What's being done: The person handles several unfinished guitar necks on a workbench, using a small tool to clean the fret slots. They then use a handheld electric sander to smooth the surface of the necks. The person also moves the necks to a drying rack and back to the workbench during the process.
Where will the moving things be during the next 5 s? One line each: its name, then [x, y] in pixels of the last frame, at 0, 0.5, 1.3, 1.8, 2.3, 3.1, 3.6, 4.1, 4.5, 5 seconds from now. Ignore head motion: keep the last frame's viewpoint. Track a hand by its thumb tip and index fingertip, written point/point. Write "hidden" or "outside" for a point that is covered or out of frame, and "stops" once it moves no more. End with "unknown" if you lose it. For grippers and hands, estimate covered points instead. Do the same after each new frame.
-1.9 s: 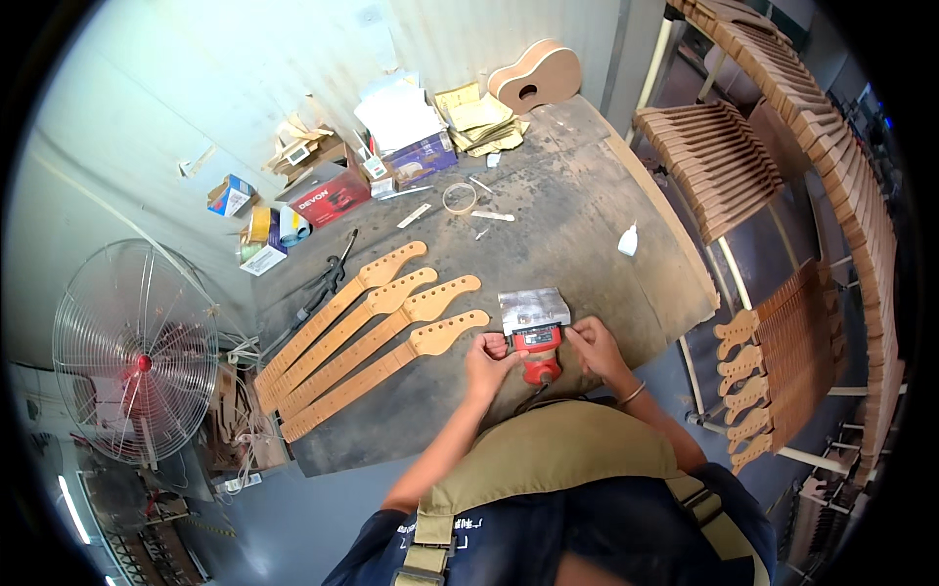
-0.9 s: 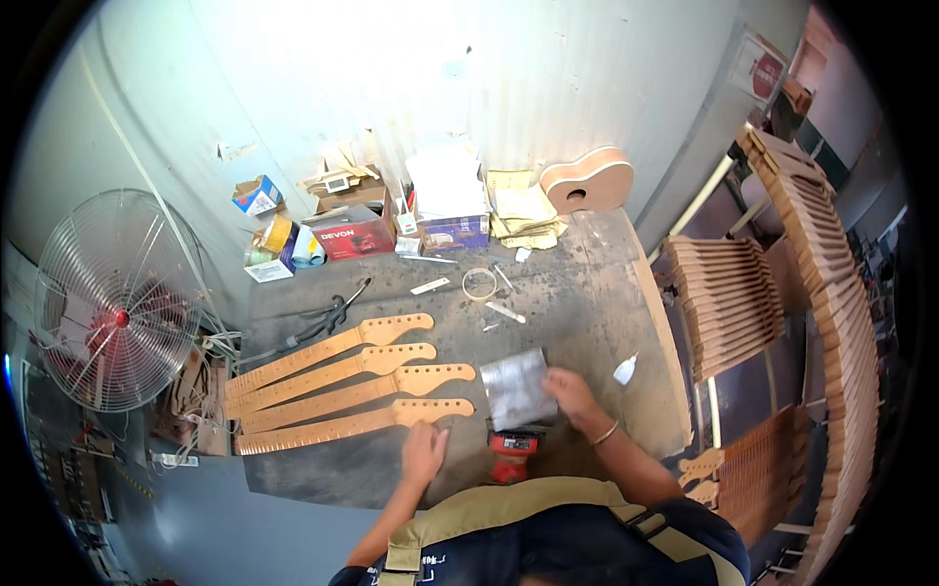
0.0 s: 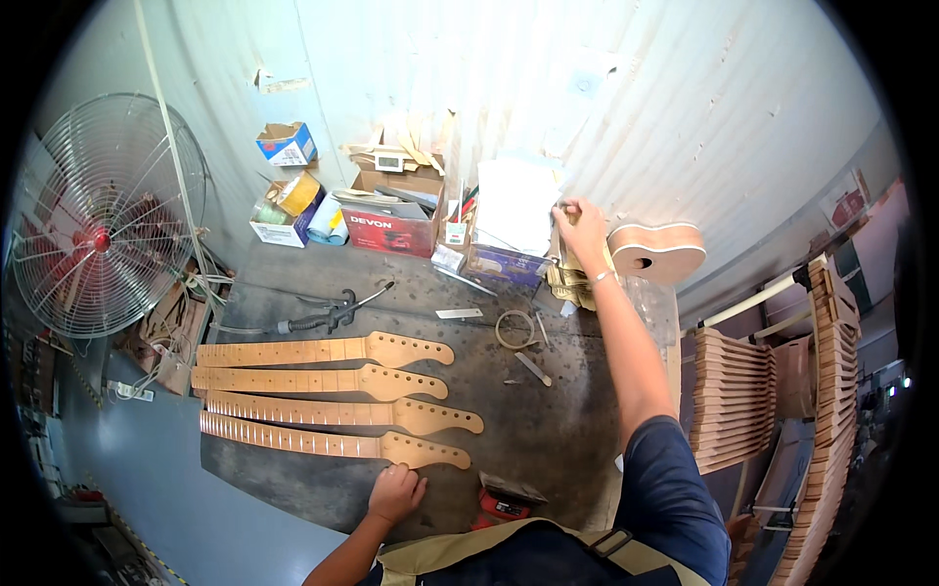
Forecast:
red and black palm sander: [503, 502] [503, 502] [503, 502] [503, 502] [503, 502] [503, 502] [503, 502] [493, 495] [532, 512] [496, 521]
fresh white sandpaper sheet: [519, 205] [532, 204] [514, 452] [523, 452] [521, 452] [526, 443] [520, 450] [517, 455] [529, 466] [505, 488]
left hand: [426, 483]/[412, 485] [427, 481]/[414, 483] [481, 468]/[468, 468] [491, 465]/[473, 465] [487, 464]/[473, 460] [488, 464]/[511, 450] [473, 478]/[517, 472] [474, 476]/[517, 468] [527, 436]/[526, 468] [479, 483]/[483, 477]
right hand: [557, 213]/[566, 206] [566, 209]/[572, 204] [543, 485]/[546, 482] [548, 484]/[552, 482] [547, 484]/[551, 482] [535, 474]/[536, 473] [533, 481]/[541, 478] [492, 488]/[444, 489] [513, 517]/[557, 515] [523, 514]/[543, 494]

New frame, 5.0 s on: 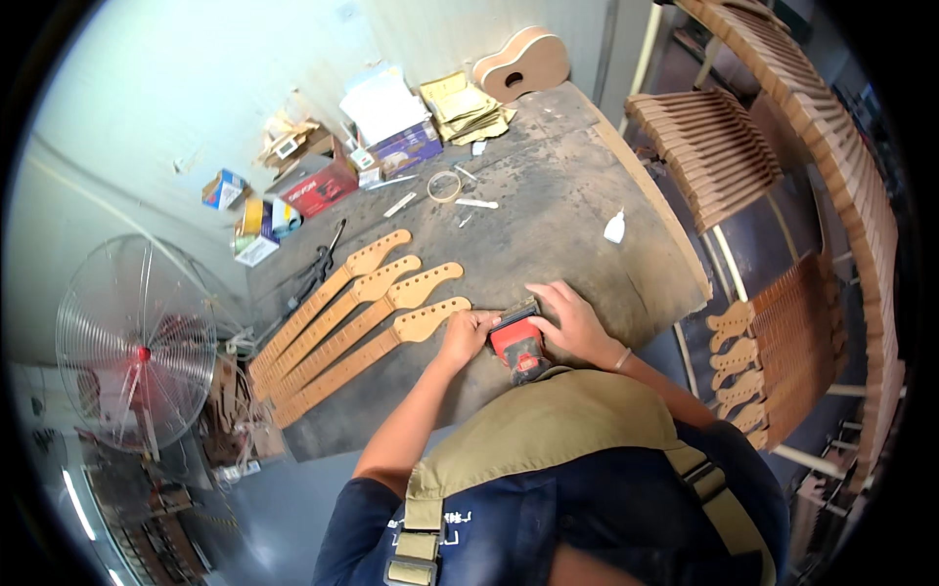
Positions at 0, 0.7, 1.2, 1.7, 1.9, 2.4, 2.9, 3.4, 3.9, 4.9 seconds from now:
red and black palm sander: [518, 341] [517, 340] [517, 343] [519, 343] [517, 343] [517, 343] [519, 343] [520, 346] [518, 341] [548, 348]
fresh white sandpaper sheet: [514, 311] [509, 317] [503, 320] [509, 318] [509, 317] [508, 319] [513, 317] [512, 319] [506, 315] [529, 332]
fretted wooden guitar neck: [367, 355] [367, 355] [367, 355] [367, 355] [367, 355] [367, 355] [367, 355] [367, 355] [367, 355] [396, 378]
left hand: [495, 323]/[499, 318] [497, 323]/[499, 318] [486, 330]/[501, 317] [496, 331]/[500, 317] [498, 324]/[499, 317] [478, 338]/[502, 317] [498, 361]/[501, 317] [493, 341]/[498, 317] [470, 360]/[465, 316] [409, 386]/[395, 370]
right hand: [532, 319]/[533, 287] [517, 315]/[518, 311] [518, 316]/[518, 311] [519, 314]/[518, 310] [517, 314]/[517, 310] [525, 314]/[516, 309] [532, 312]/[516, 307] [547, 316]/[519, 308] [562, 349]/[577, 306] [559, 360]/[563, 331]

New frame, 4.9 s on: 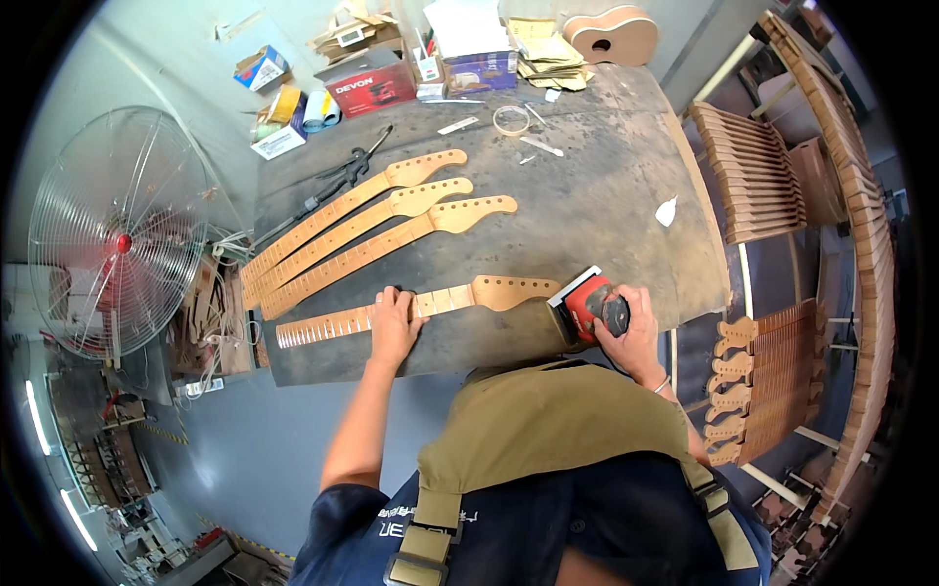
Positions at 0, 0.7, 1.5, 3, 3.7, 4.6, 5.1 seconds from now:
red and black palm sander: [590, 306] [612, 324] [604, 322] [546, 318] [544, 318] [541, 313] [544, 307]
fresh white sandpaper sheet: [574, 286] [597, 306] [586, 306] [523, 322] [523, 322] [521, 318] [525, 313]
fretted wooden guitar neck: [415, 308] [439, 307] [434, 309] [445, 326] stops
left hand: [424, 319]/[413, 299] [509, 318]/[525, 286] [490, 323]/[503, 286] [486, 290]/[476, 306] [488, 287]/[479, 304] [490, 287]/[482, 303] [495, 285]/[487, 300]
right hand: [601, 320]/[615, 291] [620, 340]/[629, 311] [610, 339]/[615, 310] [557, 337]/[532, 308] [559, 335]/[532, 306] [555, 327]/[527, 299] [560, 314]/[530, 288]

